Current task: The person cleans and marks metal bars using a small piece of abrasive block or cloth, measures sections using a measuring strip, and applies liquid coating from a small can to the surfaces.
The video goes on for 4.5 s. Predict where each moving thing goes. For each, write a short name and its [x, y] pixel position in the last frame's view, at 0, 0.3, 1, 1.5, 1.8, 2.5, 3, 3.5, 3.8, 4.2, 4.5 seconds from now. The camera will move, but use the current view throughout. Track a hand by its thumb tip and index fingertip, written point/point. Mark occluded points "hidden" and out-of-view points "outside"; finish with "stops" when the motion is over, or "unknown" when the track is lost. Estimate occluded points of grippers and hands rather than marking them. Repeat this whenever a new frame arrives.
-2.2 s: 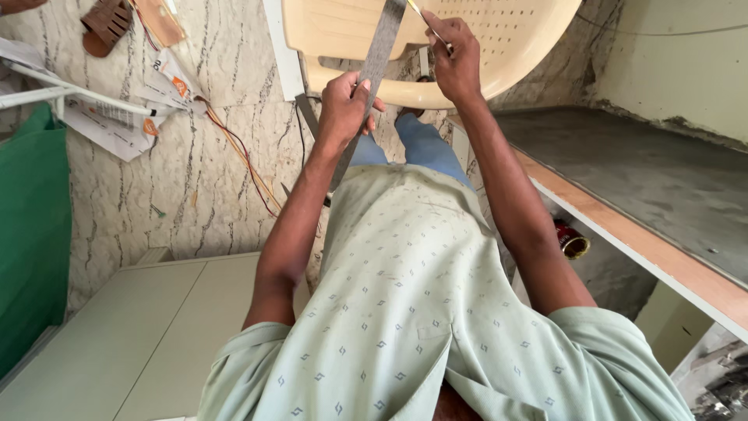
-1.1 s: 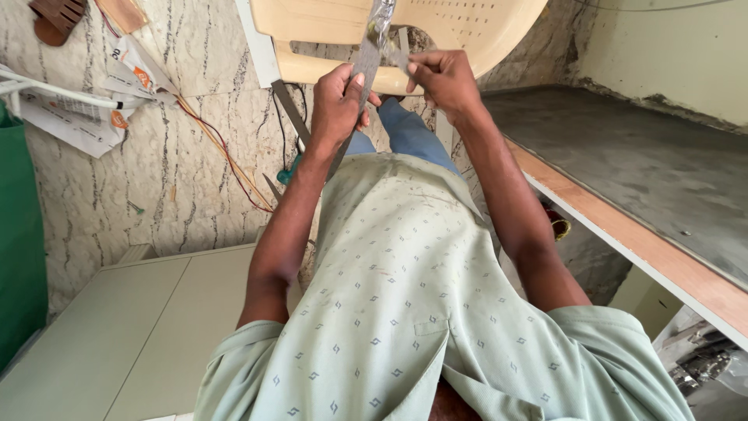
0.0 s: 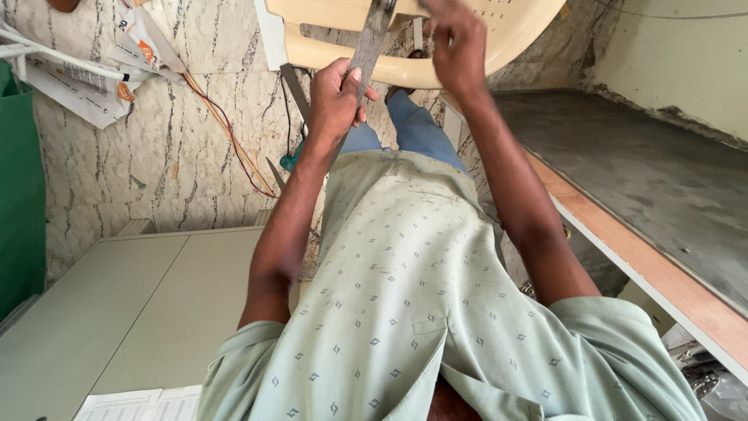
long grey flexible strip: [363, 58] [365, 54] [370, 54] [369, 54] [367, 51] [368, 60] [372, 54] [370, 49] [368, 49] [361, 48] [363, 43]
small yellow-tipped spreader strip: [418, 9] [411, 4] [411, 8] [412, 11] [412, 12] [399, 35] outside [404, 6] [392, 17] [389, 45] outside
left hand: [358, 71]/[371, 71] [357, 69]/[370, 73] [361, 71]/[374, 73] [362, 68]/[375, 71] [360, 65]/[372, 71] [365, 78]/[371, 63] [369, 69]/[378, 69] [371, 57]/[374, 64] [367, 62]/[373, 49] [361, 67]/[370, 51] [359, 59]/[367, 47]
right hand: [440, 20]/[425, 27] [441, 27]/[422, 12] outside/[429, 2] [444, 18]/[426, 14] [440, 25]/[425, 17] [434, 51]/[408, 37] [433, 20]/outside [433, 31]/[409, 8] [425, 47]/[400, 21] [419, 51]/[397, 39] [423, 10]/outside

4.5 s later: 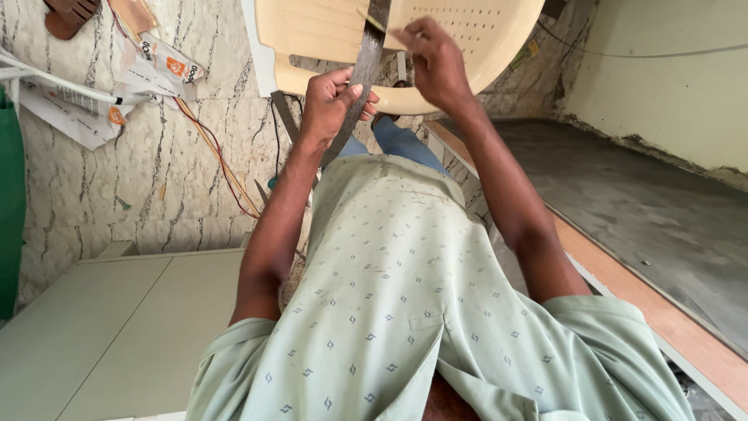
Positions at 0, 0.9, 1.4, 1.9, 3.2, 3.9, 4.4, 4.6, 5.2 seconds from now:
small yellow-tipped spreader strip: [389, 32] [389, 35] [398, 22] [405, 2] [377, 61] [399, 79] [381, 49] [385, 59] [387, 12]
right hand: [420, 45]/[392, 28] [420, 46]/[397, 33] [421, 49]/[403, 28] [427, 28]/[406, 2] [408, 74]/[382, 61] [409, 86]/[407, 79] [412, 65]/[392, 53] [415, 67]/[397, 56] [416, 27]/[398, 17]

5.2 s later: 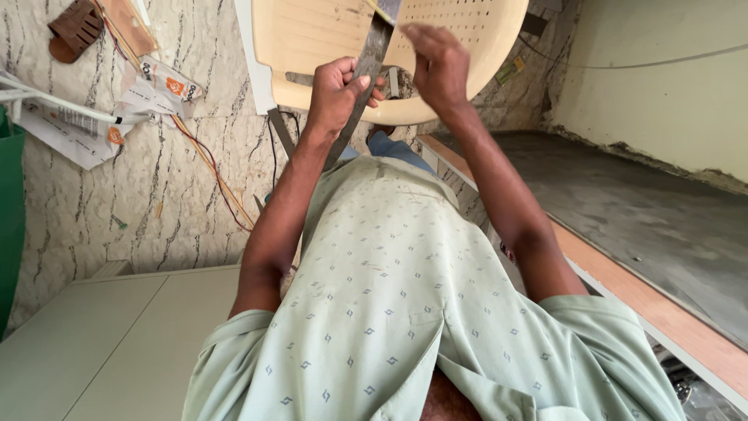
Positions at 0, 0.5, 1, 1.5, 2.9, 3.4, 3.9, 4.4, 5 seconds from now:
long grey flexible strip: [369, 66] [369, 65] [363, 36] [353, 46] [328, 48] [345, 48] [349, 48] [347, 39] [348, 39]
small yellow-tipped spreader strip: [394, 22] [393, 31] [386, 108] [362, 125] [542, 261] [539, 260] [536, 260] [530, 265] [525, 259]
left hand: [369, 78]/[376, 71] [367, 79]/[374, 74] [352, 58]/[360, 61] [315, 130]/[336, 143] [314, 87]/[314, 105] [322, 97]/[321, 114] [327, 95]/[325, 111] [326, 85]/[324, 102] [324, 85]/[327, 102]
right hand: [421, 37]/[404, 27] [417, 54]/[404, 37] [388, 120]/[382, 113] [366, 127]/[352, 117] [544, 266]/[544, 265] [530, 249]/[533, 249] [545, 269]/[544, 270] [527, 277]/[526, 272] [523, 267]/[522, 261]

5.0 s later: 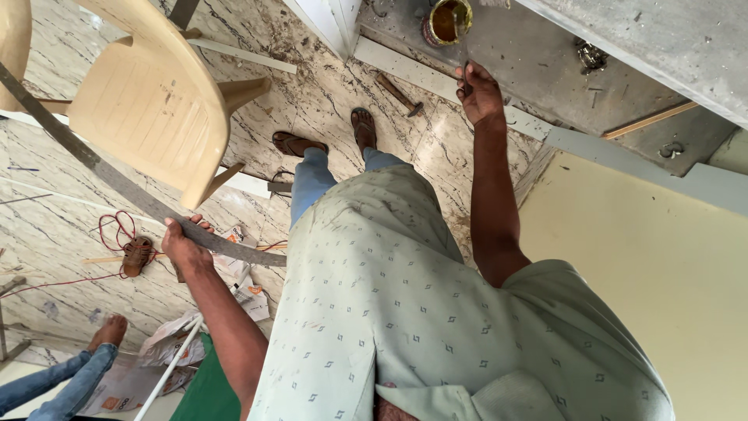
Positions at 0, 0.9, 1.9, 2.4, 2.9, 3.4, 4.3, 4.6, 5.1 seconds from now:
long grey flexible strip: [131, 191] [132, 186] [136, 185] [139, 184] [138, 182] [138, 180] [137, 184] [134, 179] [179, 193]
small yellow-tipped spreader strip: [463, 58] [468, 44] [473, 39] [457, 51] [463, 57] [470, 57] [542, 46] [485, 55] [226, 127]
left hand: [165, 219]/[186, 218] [164, 214]/[186, 213] [166, 211]/[188, 210] [168, 209]/[189, 210] [169, 209]/[190, 208] [170, 207]/[192, 208] [170, 207]/[191, 206] [170, 201]/[189, 199] [189, 206]/[204, 202]
right hand: [470, 67]/[467, 62] [463, 69]/[460, 53] [474, 58]/[461, 59] [457, 63]/[453, 51] [466, 60]/[451, 55] [477, 56]/[441, 64] [522, 56]/[515, 61] [478, 74]/[468, 73] [246, 131]/[221, 122]

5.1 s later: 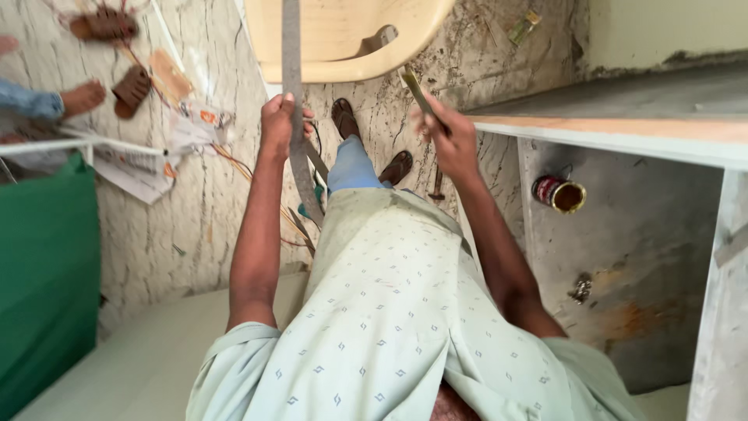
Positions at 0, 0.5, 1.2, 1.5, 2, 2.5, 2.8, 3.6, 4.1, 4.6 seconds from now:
long grey flexible strip: [292, 76] [300, 71] [297, 69] [298, 68] [303, 67] [305, 71] [304, 70] [308, 69] [301, 69] [297, 67]
small yellow-tipped spreader strip: [421, 98] [329, 15] [324, 41] [322, 40] [346, 10] [340, 24] [334, 25] [322, 42] [314, 54] [345, 18]
left hand: [288, 93]/[300, 103] [299, 93]/[308, 97] [295, 86]/[307, 91] [297, 87]/[307, 91] [302, 89]/[311, 95] [304, 91]/[313, 99] [303, 90]/[313, 96] [306, 90]/[316, 96] [299, 83]/[311, 88] [295, 79]/[307, 84]
right hand: [428, 116]/[424, 91] [350, 25]/[326, 10] [348, 50]/[329, 39] [332, 42]/[332, 50] [363, 14]/[346, 10] [372, 32]/[352, 31] [359, 30]/[342, 28] [358, 7]/[355, 9] [345, 54]/[325, 54] [358, 3]/[346, 8]

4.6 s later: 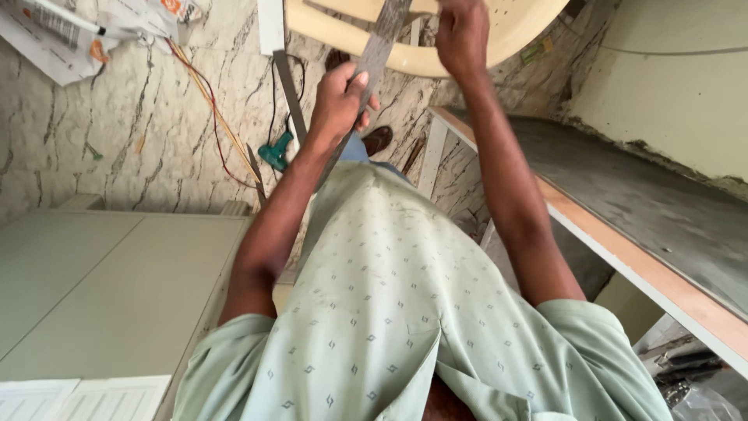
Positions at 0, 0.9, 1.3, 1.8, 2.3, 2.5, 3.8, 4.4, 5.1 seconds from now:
long grey flexible strip: [372, 61] [366, 72] [366, 68] [363, 70] [364, 64] [364, 60] [366, 73] [359, 61] [376, 36]
small yellow-tipped spreader strip: [427, 13] [387, 39] [383, 60] [383, 61] [404, 62] [418, 21] [384, 45] [377, 49] [419, 76]
left hand: [365, 74]/[374, 84] [367, 83]/[376, 84] [365, 78]/[375, 78] [363, 79]/[373, 75] [362, 70]/[373, 69] [361, 66]/[372, 70] [360, 98]/[373, 87] [357, 78]/[367, 74] [360, 95]/[358, 82]
right hand: [448, 5]/[432, 2] [417, 55]/[395, 42] [406, 71]/[388, 62] [410, 71]/[390, 62] [428, 74]/[408, 58] [435, 37]/[428, 16] [413, 65]/[395, 50] [398, 64]/[382, 54] [417, 78]/[415, 56]

